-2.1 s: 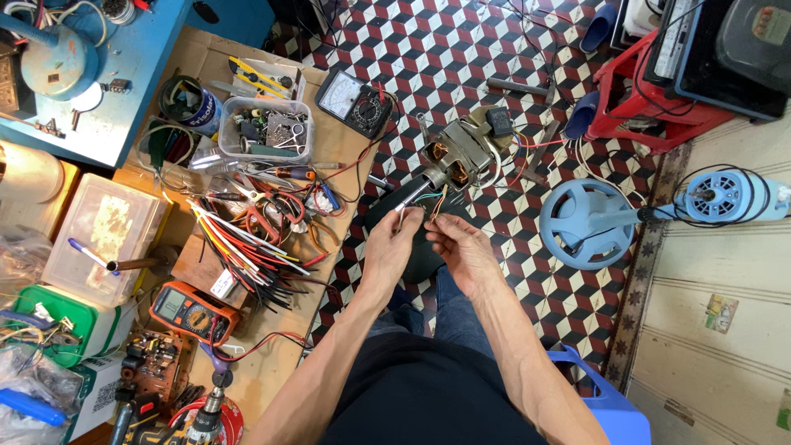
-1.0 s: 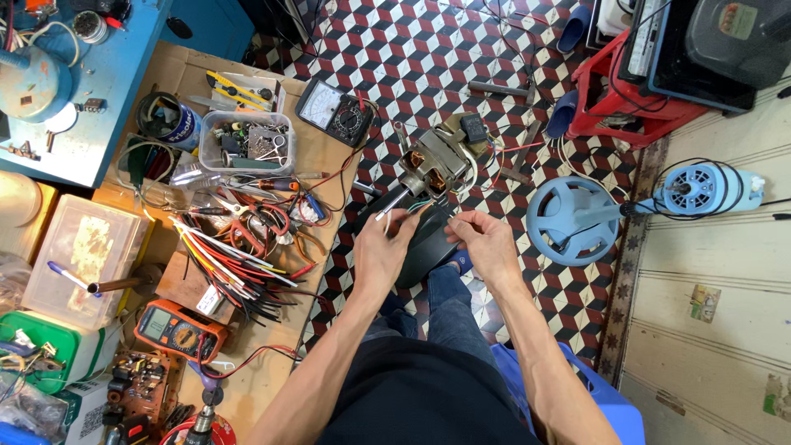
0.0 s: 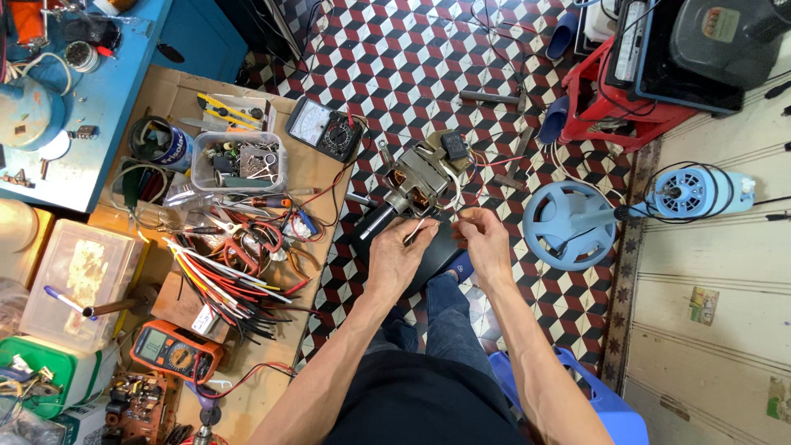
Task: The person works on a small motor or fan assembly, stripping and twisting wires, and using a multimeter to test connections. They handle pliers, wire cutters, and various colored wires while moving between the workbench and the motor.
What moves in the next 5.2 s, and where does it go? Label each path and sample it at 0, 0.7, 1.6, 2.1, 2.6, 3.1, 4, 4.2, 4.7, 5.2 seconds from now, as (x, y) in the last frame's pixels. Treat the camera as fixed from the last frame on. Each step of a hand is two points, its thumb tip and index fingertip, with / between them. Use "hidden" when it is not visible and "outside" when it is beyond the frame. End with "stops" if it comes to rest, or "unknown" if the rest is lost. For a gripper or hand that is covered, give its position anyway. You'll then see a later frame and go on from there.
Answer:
short white wire: (414, 231) (413, 222) (427, 220) (421, 220) (419, 218) (459, 247) (446, 222) (441, 226) (464, 278) (445, 242)
bundle of colored motor lead wires: (446, 214) (436, 214) (440, 214) (436, 212) (433, 208) (431, 207) (436, 207) (433, 208) (430, 210) (430, 214)
left hand: (433, 231)/(434, 221) (424, 226)/(424, 215) (431, 231)/(432, 220) (430, 231)/(432, 218) (423, 232)/(423, 219) (423, 230)/(421, 222) (415, 230)/(418, 215) (420, 234)/(416, 215) (416, 227)/(415, 223) (419, 229)/(420, 225)
right hand: (465, 221)/(461, 215) (454, 220)/(442, 212) (445, 225)/(449, 218) (433, 236)/(435, 230) (416, 226)/(419, 225) (484, 218)/(480, 217) (435, 216)/(435, 220) (437, 215)/(431, 218) (440, 221)/(429, 224) (433, 221)/(429, 225)

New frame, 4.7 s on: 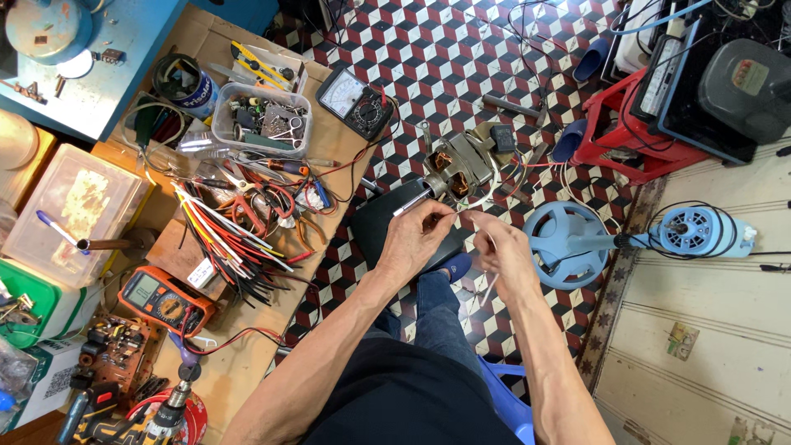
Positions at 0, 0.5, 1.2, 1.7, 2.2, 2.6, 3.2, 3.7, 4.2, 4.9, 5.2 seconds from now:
short white wire: (492, 279) (480, 240) (479, 251) (478, 257) (481, 256) (484, 256) (488, 254) (485, 254) (485, 254) (485, 245) (486, 252)

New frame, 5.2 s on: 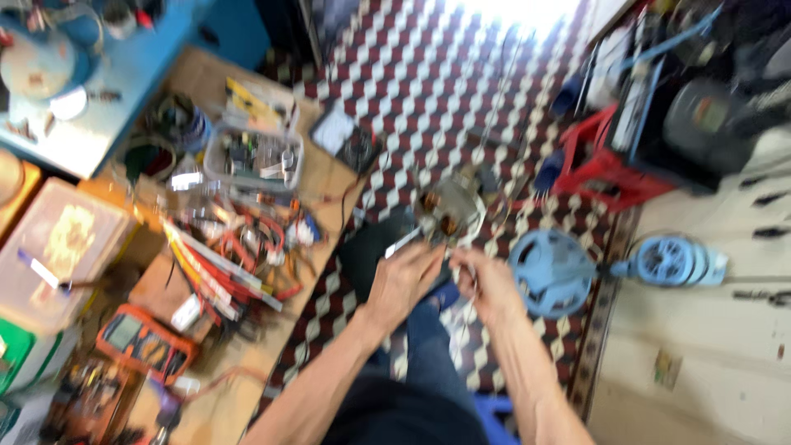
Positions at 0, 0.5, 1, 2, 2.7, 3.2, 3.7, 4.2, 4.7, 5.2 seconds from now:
bundle of colored motor lead wires: (457, 242) (441, 240) (438, 236) (464, 235) (464, 233) (463, 235) (462, 234) (461, 233) (451, 231) (439, 242)
left hand: (438, 260)/(441, 247) (427, 255)/(427, 251) (426, 243)/(429, 255) (453, 251)/(452, 243) (452, 252)/(447, 234) (451, 251)/(450, 242) (452, 252)/(451, 239) (448, 243)/(448, 240) (437, 250)/(437, 251) (421, 259)/(433, 254)
right hand: (460, 251)/(455, 253) (442, 249)/(438, 250) (442, 246)/(437, 251) (466, 245)/(461, 248) (468, 243)/(465, 246) (465, 244)/(462, 247) (465, 244)/(462, 246) (464, 240)/(458, 242) (457, 256)/(454, 239) (449, 259)/(446, 248)

